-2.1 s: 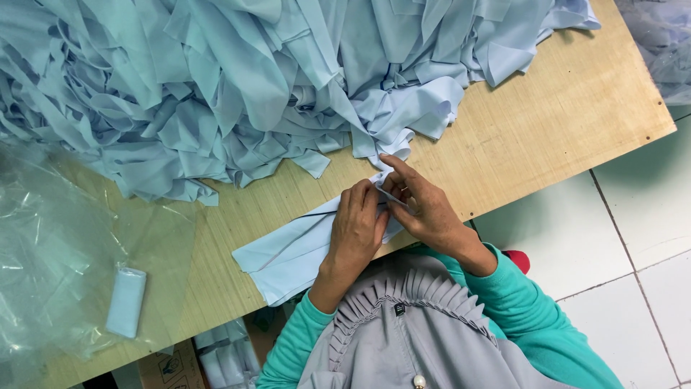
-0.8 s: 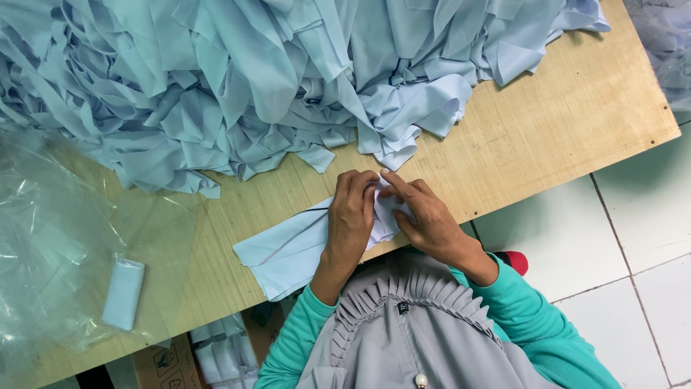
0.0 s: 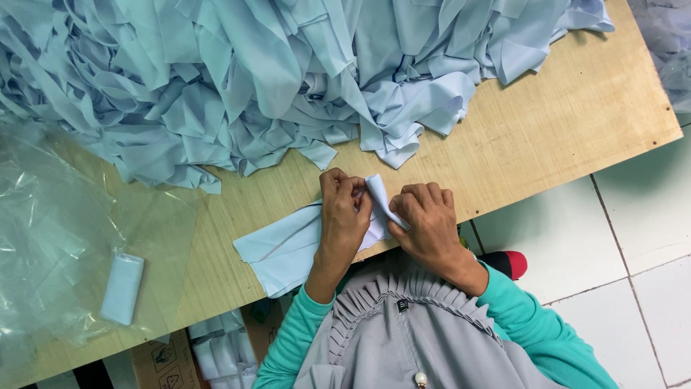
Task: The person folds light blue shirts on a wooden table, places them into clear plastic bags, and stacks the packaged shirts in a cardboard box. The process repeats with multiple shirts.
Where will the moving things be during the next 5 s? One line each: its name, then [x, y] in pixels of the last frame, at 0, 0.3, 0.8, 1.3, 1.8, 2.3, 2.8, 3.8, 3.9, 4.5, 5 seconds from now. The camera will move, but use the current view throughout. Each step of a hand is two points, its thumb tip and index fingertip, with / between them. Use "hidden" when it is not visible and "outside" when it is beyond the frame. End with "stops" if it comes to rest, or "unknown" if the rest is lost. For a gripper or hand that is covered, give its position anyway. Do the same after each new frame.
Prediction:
light blue shirt: [311, 238] [306, 239] [306, 238] [306, 239] [312, 237] [312, 237] [327, 231] [345, 222] [344, 219] [347, 207] [349, 211]
left hand: [365, 192]/[362, 186] [366, 182]/[361, 184] [358, 181]/[358, 181] [360, 182]/[358, 179] [358, 185]/[359, 174] [357, 189]/[359, 168] [320, 209]/[312, 189] [325, 211]/[328, 195] [318, 205]/[322, 187] [327, 202]/[321, 180] [325, 201]/[328, 180]
right hand: [386, 216]/[396, 210] [379, 224]/[372, 217] [383, 225]/[369, 223] [384, 226]/[371, 223] [393, 223]/[376, 221] [375, 211]/[384, 188] [370, 207]/[386, 199] [360, 164]/[365, 156] [349, 155]/[354, 150] [332, 143]/[333, 138] [321, 155]/[316, 155]

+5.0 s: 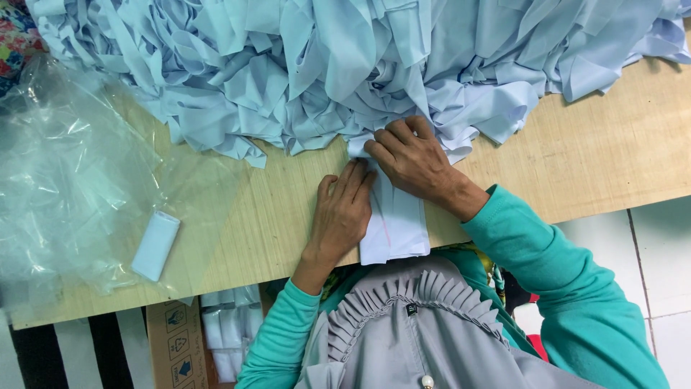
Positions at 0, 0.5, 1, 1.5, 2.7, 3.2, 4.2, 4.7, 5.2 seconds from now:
left hand: [367, 193]/[375, 172] [373, 197]/[380, 181] [368, 192]/[338, 169] [367, 194]/[357, 170] [372, 198]/[376, 178] [380, 200]/[376, 182] [367, 202]/[378, 191] [359, 174]/[360, 164] [361, 174]/[360, 170]
right hand: [375, 146]/[370, 145] [375, 155]/[369, 160] [376, 151]/[372, 151] [378, 151]/[371, 146] [381, 168]/[370, 162] [378, 170]/[368, 165] [387, 180]/[362, 174] [388, 173]/[362, 174] [409, 171]/[388, 175]

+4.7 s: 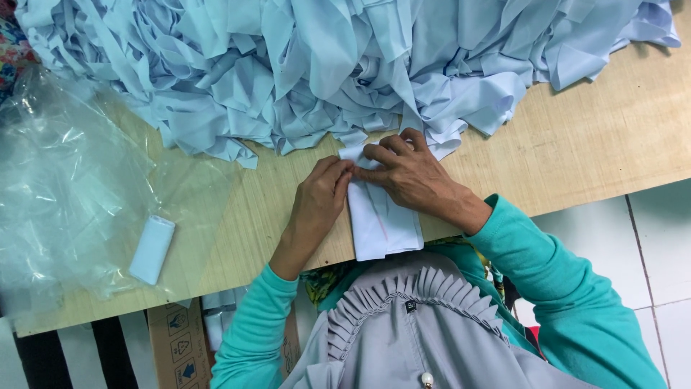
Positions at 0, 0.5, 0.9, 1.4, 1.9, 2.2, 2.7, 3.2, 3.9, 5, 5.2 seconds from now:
left hand: [349, 170]/[349, 161] [351, 171]/[351, 167] [349, 170]/[350, 166] [350, 169]/[349, 166] [350, 172]/[349, 167] [358, 178]/[350, 167] stops
right hand: [378, 169]/[353, 170] [398, 166]/[377, 170] [391, 154]/[381, 138] [382, 178]/[390, 175] [390, 162]/[396, 168] [388, 169]/[386, 174] [373, 169]/[384, 175] [370, 167]/[371, 163] [365, 169]/[367, 153] [366, 178]/[364, 163] [366, 178]/[364, 168]

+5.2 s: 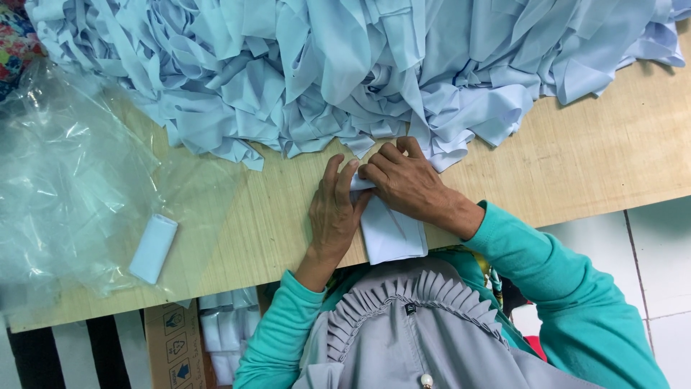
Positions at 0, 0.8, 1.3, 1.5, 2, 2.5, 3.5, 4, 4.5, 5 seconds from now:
left hand: [367, 186]/[353, 159] [386, 227]/[369, 207] [384, 226]/[381, 210] [381, 228]/[386, 210] [382, 227]/[385, 212] [381, 227]/[383, 212] [382, 234]/[386, 212] [363, 215]/[373, 197] [370, 208]/[369, 182] [363, 215]/[370, 207]
right hand: [373, 184]/[372, 175] [372, 173]/[371, 175] [371, 173]/[372, 182] [368, 174]/[372, 184] [366, 181]/[373, 190] [382, 190]/[374, 191] [408, 183]/[399, 174] [380, 199]/[383, 178] [383, 200]/[384, 186] [390, 209]/[388, 206]

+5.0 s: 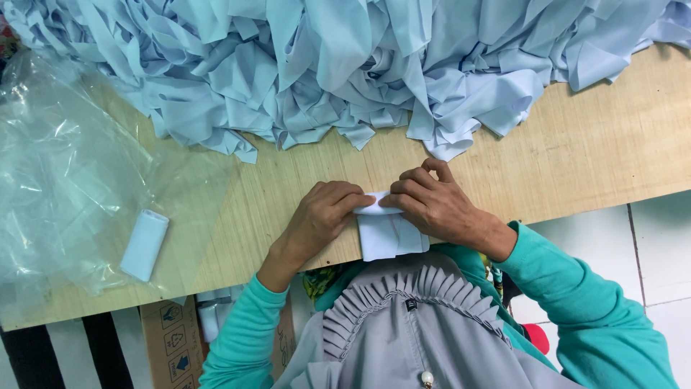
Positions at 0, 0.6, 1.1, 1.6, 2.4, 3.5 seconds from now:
light blue shirt: [390, 223] [389, 228] [392, 227] [393, 226] [391, 230] [385, 208]
left hand: [361, 209]/[369, 200] [366, 218]/[371, 214] [369, 236]/[372, 217] [373, 227]/[370, 217] [373, 227]/[377, 200] [360, 220]/[370, 212]
right hand: [390, 203]/[387, 199] [406, 216]/[395, 221] [419, 218]/[403, 226] [435, 217]/[423, 228] [402, 220]/[401, 201] [406, 211]/[396, 215]

